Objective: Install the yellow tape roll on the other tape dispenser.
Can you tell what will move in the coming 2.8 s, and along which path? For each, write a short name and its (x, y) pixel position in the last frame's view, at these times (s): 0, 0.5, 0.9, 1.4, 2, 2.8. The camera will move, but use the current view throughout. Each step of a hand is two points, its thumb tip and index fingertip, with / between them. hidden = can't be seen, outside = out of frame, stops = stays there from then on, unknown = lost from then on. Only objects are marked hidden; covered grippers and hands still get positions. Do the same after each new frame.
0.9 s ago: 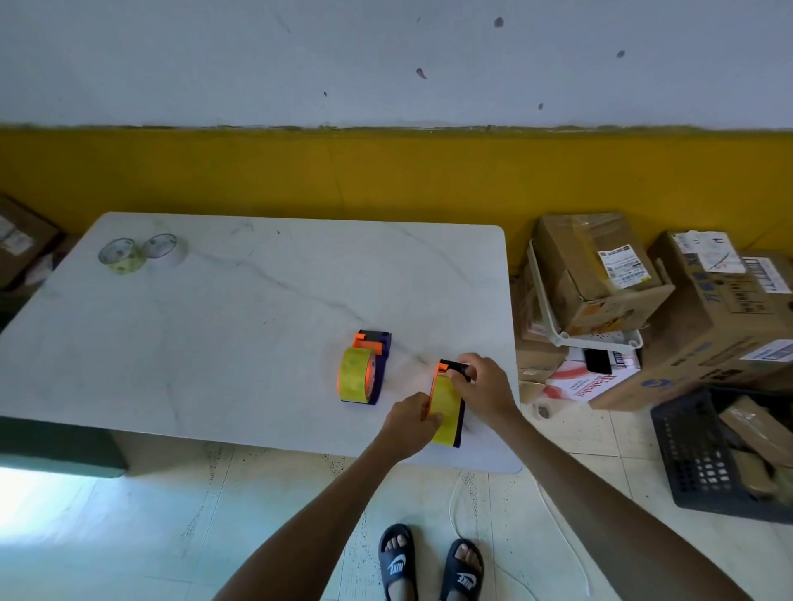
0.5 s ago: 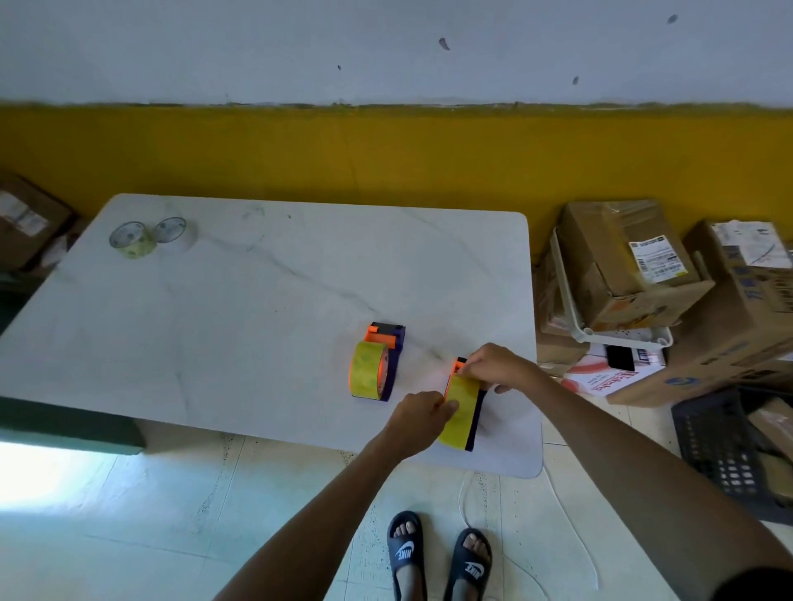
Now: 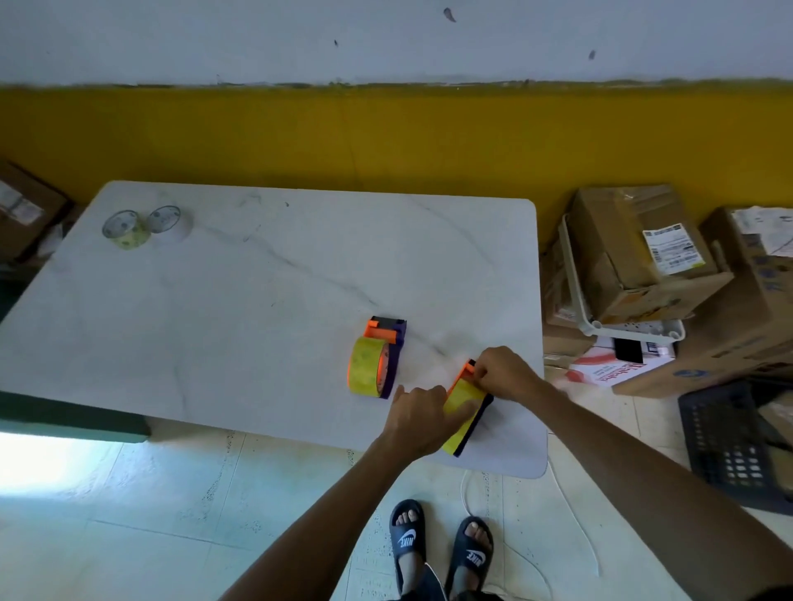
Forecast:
orange and blue tape dispenser with yellow tape: (465, 408) (465, 407) (455, 409) (458, 397) (451, 327) (452, 365)
left hand: (459, 402)/(443, 394) (479, 431)/(435, 407) (456, 445)/(424, 415) (462, 435)/(432, 419) (484, 331)/(442, 351) (470, 368)/(445, 377)
right hand: (489, 385)/(492, 391) (495, 363)/(497, 358) (514, 334)/(517, 326) (500, 369)/(489, 361) (492, 314)/(449, 322) (493, 364)/(470, 412)

